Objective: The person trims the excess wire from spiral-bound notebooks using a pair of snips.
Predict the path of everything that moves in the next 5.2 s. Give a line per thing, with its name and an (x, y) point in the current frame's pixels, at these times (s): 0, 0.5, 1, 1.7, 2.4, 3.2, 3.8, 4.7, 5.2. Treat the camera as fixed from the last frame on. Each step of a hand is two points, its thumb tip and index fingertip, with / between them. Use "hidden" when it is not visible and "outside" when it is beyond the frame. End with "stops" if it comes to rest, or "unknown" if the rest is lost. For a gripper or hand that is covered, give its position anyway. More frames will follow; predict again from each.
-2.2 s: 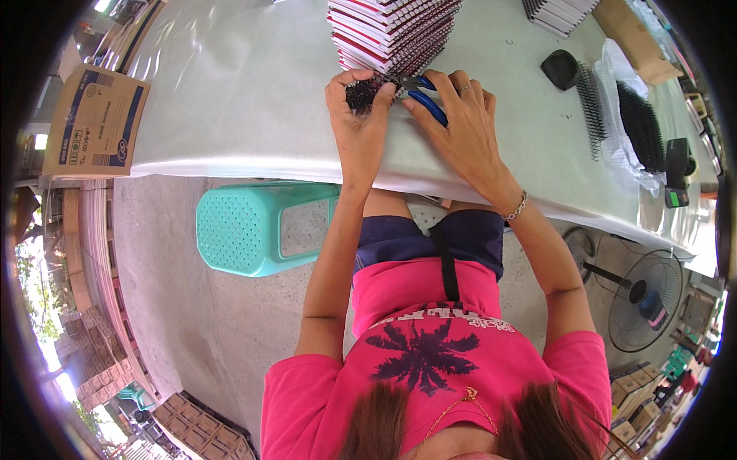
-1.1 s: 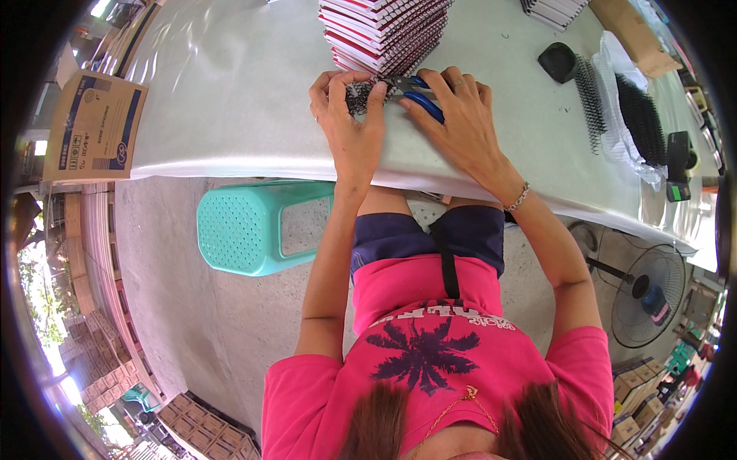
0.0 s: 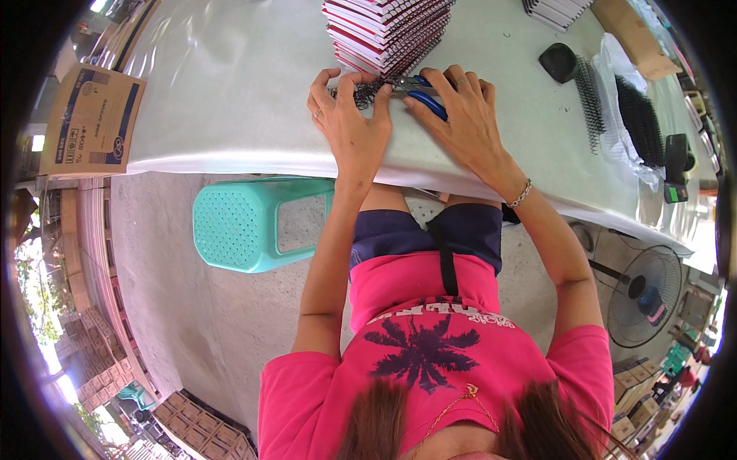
blue-handled snips: (419, 92) (416, 91) (421, 94) (424, 92) (417, 97) (426, 98) (417, 98) (521, 92) (521, 92)
bunch of black spiral wire offcuts: (362, 94) (359, 95) (361, 94) (358, 94) (360, 95) (356, 98) (367, 99) (447, 106) (429, 122)
left hand: (386, 93)/(369, 80) (379, 90)/(364, 80) (385, 94)/(369, 82) (378, 92)/(364, 84) (384, 97)/(371, 86) (381, 101)/(365, 90) (390, 100)/(367, 84) (456, 108)/(443, 80) (395, 85)/(406, 70)
right hand: (410, 104)/(425, 76) (410, 103)/(426, 89) (413, 107)/(428, 80) (415, 105)/(432, 90) (409, 111)/(425, 85) (419, 111)/(437, 89) (412, 108)/(429, 91) (458, 128)/(473, 71) (412, 126)/(420, 96)

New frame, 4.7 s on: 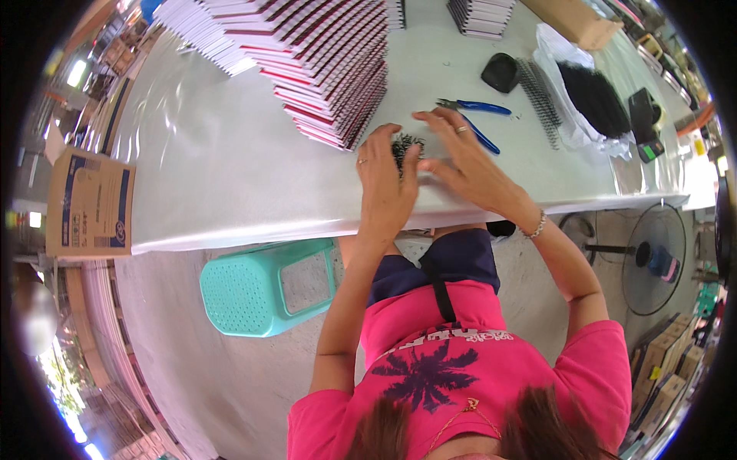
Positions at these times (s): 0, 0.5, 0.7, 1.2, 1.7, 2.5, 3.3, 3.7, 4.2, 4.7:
blue-handled snips: (472, 116) (472, 116) (472, 116) (472, 116) (472, 116) (460, 114) (313, 33) (309, 29) (336, 33) (313, 66)
bunch of black spiral wire offcuts: (405, 151) (394, 169) (421, 150) (542, 245) hidden hidden hidden hidden hidden hidden
left hand: (414, 151)/(397, 128) (353, 146)/(363, 127) (364, 146)/(376, 133) (368, 149)/(370, 139) (387, 158)/(386, 150) (173, 25)/(177, 18) outside outside outside outside
right hand: (419, 169)/(421, 112) (380, 176)/(381, 147) (407, 152)/(410, 137) (540, 221)/(528, 235) (536, 216)/(537, 216) (458, 136)/(474, 97) (312, 78)/(327, 3) (310, 72)/(321, 15) (330, 81)/(349, 12) (320, 61)/(318, 92)

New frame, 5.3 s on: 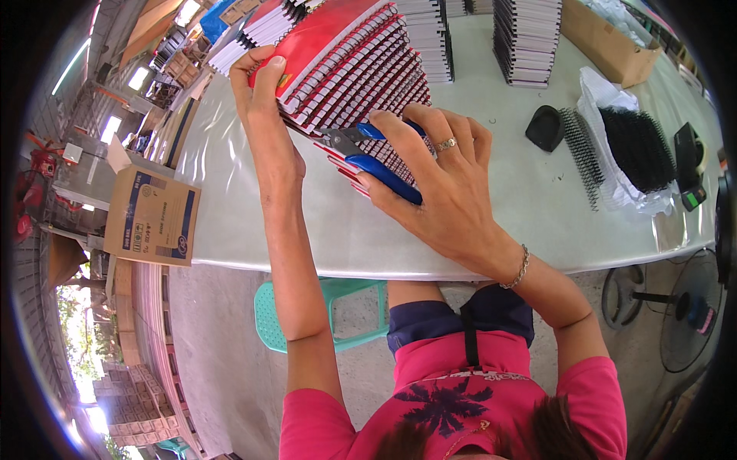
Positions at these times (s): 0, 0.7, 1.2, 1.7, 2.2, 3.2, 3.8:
blue-handled snips: (371, 149) (382, 147) (385, 150) (367, 171) (386, 157) (389, 160) (394, 169)
right hand: (370, 179)/(378, 123) (379, 177)/(391, 121) (379, 176)/(388, 141) (371, 179)/(378, 167) (383, 182)/(394, 133) (389, 180)/(403, 147) (391, 192)/(403, 145)

